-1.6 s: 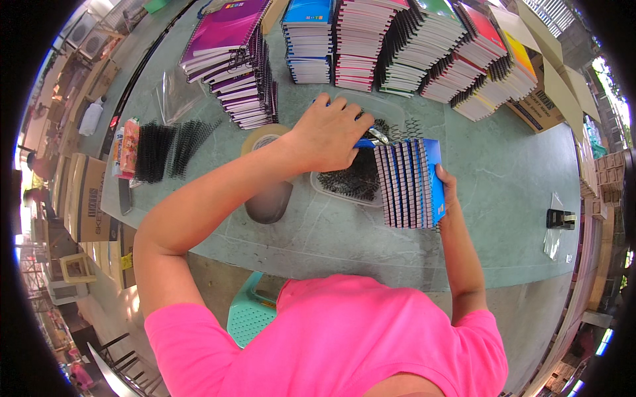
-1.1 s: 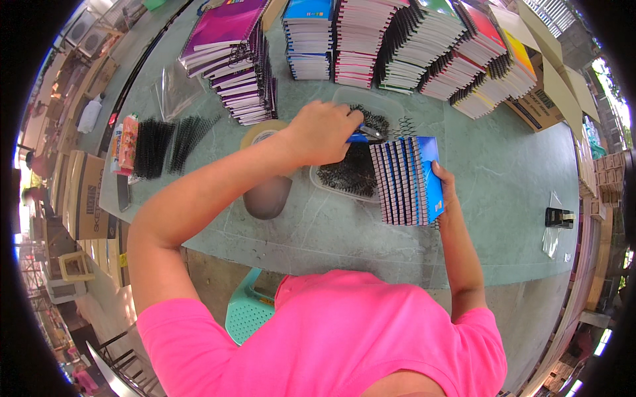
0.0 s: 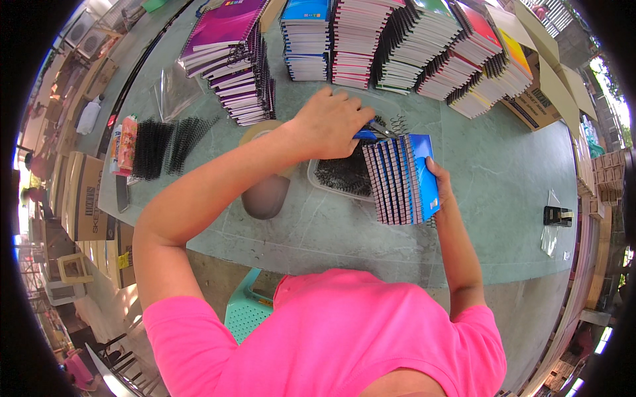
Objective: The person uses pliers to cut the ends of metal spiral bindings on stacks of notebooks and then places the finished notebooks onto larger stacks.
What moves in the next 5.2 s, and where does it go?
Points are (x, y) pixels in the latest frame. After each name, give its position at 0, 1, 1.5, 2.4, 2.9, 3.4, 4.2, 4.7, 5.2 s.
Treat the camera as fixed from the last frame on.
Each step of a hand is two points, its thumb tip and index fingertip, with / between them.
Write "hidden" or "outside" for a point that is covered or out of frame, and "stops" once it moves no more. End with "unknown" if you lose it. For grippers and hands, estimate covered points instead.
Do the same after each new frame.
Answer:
blue-handled cutting pliers: (372, 131) (356, 128) (382, 114) (368, 153) (365, 175) (368, 177) (381, 155) (383, 152) (397, 153)
bundle of blue spiral notebooks: (400, 180) (410, 173) (404, 177) (419, 181) (420, 182) (415, 180) stops
left hand: (348, 143)/(361, 119) (354, 147)/(351, 126) (387, 132)/(378, 122) (361, 159)/(360, 149) (381, 163)/(374, 178) (383, 155)/(381, 182) (388, 161)/(370, 171) (388, 157)/(370, 151) (401, 163)/(381, 152)
right hand: (427, 159)/(401, 159) (436, 155)/(411, 154) (426, 159)/(403, 159) (453, 167)/(424, 153) (453, 165)/(424, 151) (448, 165)/(416, 151) (447, 165)/(418, 152) (442, 162)/(413, 151) (441, 165)/(409, 152)

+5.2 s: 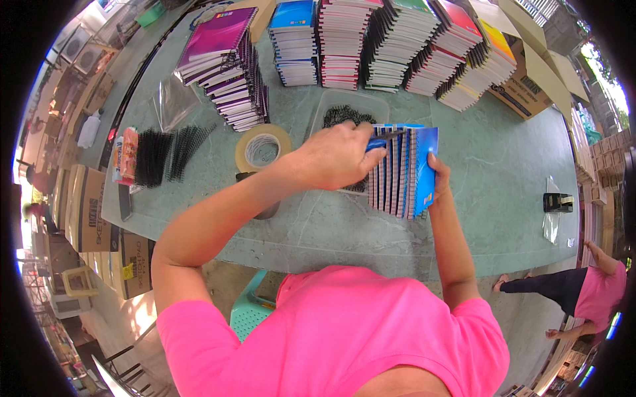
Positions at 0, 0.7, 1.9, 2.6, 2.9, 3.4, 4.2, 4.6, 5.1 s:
blue-handled cutting pliers: (379, 141) (355, 225) (343, 245) (342, 231) (353, 133) (348, 127) (341, 126) (333, 134) (340, 131)
bundle of blue spiral notebooks: (402, 171) (428, 185) (391, 156) (413, 176) (408, 183) (406, 180) (401, 177) stops
left hand: (386, 154)/(368, 146) (358, 230)/(356, 206) (375, 186)/(352, 141) (323, 243)/(339, 219) (345, 154)/(342, 133) (332, 137)/(340, 112) (326, 138)/(336, 113) (319, 147)/(325, 124) (323, 141)/(333, 118)
right hand: (429, 155)/(399, 146) (453, 173)/(426, 163) (466, 178)/(400, 153) (445, 173)/(416, 159) (439, 170)/(408, 162) (435, 163)/(405, 158) (430, 159)/(400, 155) (427, 158)/(399, 155) (426, 155)/(399, 152)

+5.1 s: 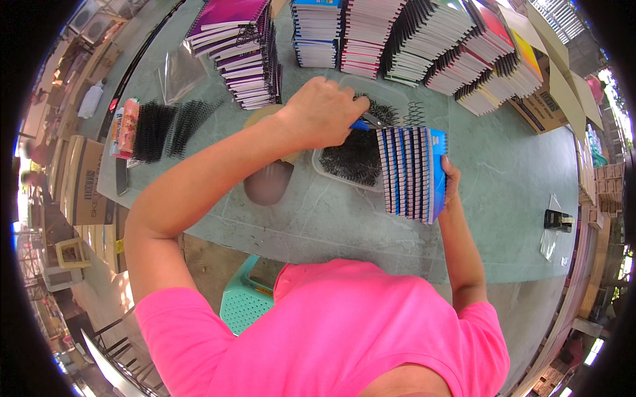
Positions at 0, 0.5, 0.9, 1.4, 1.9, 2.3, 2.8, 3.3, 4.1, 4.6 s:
blue-handled cutting pliers: (361, 122) (370, 121) (374, 119) (373, 114) (370, 115) (378, 128) (359, 141) (395, 120) (364, 124) (371, 95)
left hand: (340, 130)/(353, 107) (345, 131)/(361, 107) (351, 125)/(368, 101) (352, 123)/(369, 99) (351, 125)/(362, 103) (362, 137)/(364, 116) (354, 154)/(348, 137) (398, 149)/(405, 131) (366, 130)/(364, 113) (383, 114)/(371, 108)
right hand: (443, 157)/(415, 150) (444, 156)/(415, 148) (442, 155)/(414, 149) (440, 155)/(411, 149) (439, 155)/(412, 151) (435, 156)/(408, 151) (432, 162)/(405, 158) (433, 163)/(406, 158) (448, 161)/(420, 155) (448, 162)/(421, 153)

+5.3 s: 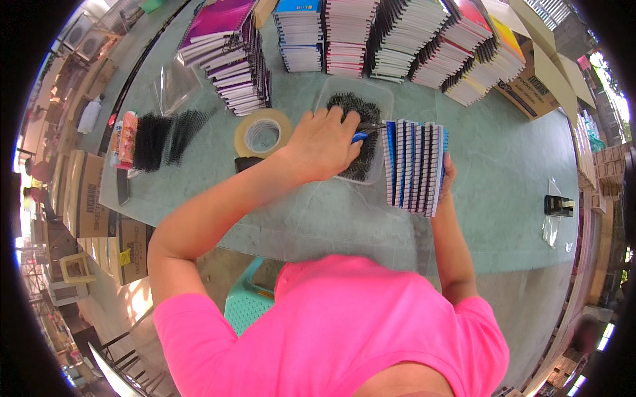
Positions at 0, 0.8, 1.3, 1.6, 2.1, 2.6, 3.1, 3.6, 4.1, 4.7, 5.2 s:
blue-handled cutting pliers: (362, 134) (358, 164) (361, 164) (365, 163) (370, 167) (371, 167) (376, 167) (389, 170) (364, 221) (342, 226) (342, 226)
bundle of blue spiral notebooks: (415, 167) (413, 171) (412, 169) (413, 171) (411, 172) (410, 174) (410, 173) (416, 177) (436, 176) outside outside
left hand: (363, 148)/(348, 149) (376, 142)/(369, 162) (380, 143)/(377, 170) (382, 142)/(382, 170) (389, 151)/(381, 172) (394, 151)/(386, 173) (397, 148)/(394, 174) (400, 149)/(403, 180) (359, 232)/(357, 209) outside outside
right hand: (448, 154)/(418, 142) (444, 158)/(411, 146) (444, 156)/(412, 144) (447, 157)/(412, 145) (442, 157)/(410, 145) (439, 159)/(406, 148) (439, 158)/(405, 148) (444, 162)/(408, 148) (464, 170)/(439, 157) outside outside

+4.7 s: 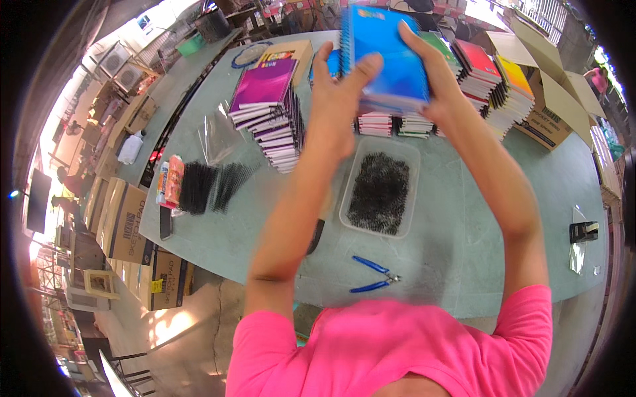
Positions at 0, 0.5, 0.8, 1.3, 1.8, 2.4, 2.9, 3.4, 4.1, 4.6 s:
bundle of blue spiral notebooks: (385, 60) (323, 37) (326, 49) stops
purple spiral notebook: (263, 84) (263, 84) (263, 84) (337, 172) (305, 133) (261, 86) (257, 84) (265, 78) (495, 320) (474, 314)
bundle of purple spiral notebooks: (264, 104) (264, 104) (264, 104) (264, 104) (264, 104) (263, 102) (269, 101) (275, 97) (496, 305) (488, 300)
left hand: (383, 62)/(341, 49) (320, 23)/(314, 29) (319, 40)/(309, 48) (335, 158)/(328, 150) (296, 108)/(301, 102) (238, 78)/(253, 88) (252, 84)/(262, 91) (256, 85)/(264, 83) (504, 296)/(522, 255) (517, 279)/(513, 282)
right hand: (404, 25)/(375, 38) (360, 45)/(369, 39) (354, 51)/(362, 38) (341, 58)/(348, 34) (310, 124)/(290, 94) (262, 65)/(283, 77) (262, 70)/(274, 88) (267, 65)/(264, 83) (499, 319)/(510, 299) (461, 316)/(509, 314)

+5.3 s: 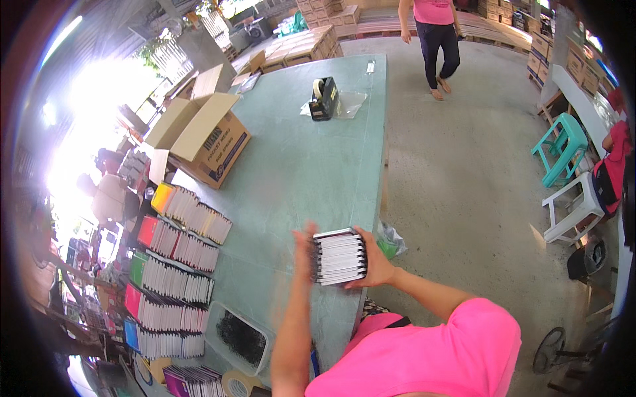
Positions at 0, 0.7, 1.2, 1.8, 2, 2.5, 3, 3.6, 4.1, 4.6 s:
blue-handled cutting pliers: (315, 359) (315, 359) (315, 359) (319, 350) (302, 353) (227, 346) (236, 348) (229, 343) stops
purple spiral notebook: (341, 281) (342, 284) (350, 282) (311, 256) (301, 256) (274, 280) (273, 284) (267, 283) stops
bundle of purple spiral notebooks: (339, 257) (344, 260) (337, 271) (301, 280) (296, 279) (278, 301) (279, 306) (273, 305) stops
left hand: (292, 231)/(302, 225) (305, 236)/(335, 234) (284, 263)/(309, 258) (325, 364)/(306, 349) (309, 367)/(296, 359) (235, 356)/(221, 348) (240, 361)/(229, 352) (235, 355)/(222, 346) (233, 357)/(219, 346) (229, 354)/(216, 343)
right hand: (346, 287)/(358, 228) (346, 292)/(365, 240) (349, 278)/(338, 254) (300, 264)/(286, 280) (292, 261)/(279, 279) (261, 275)/(259, 291) (260, 280)/(260, 296) (254, 279)/(254, 294) stops

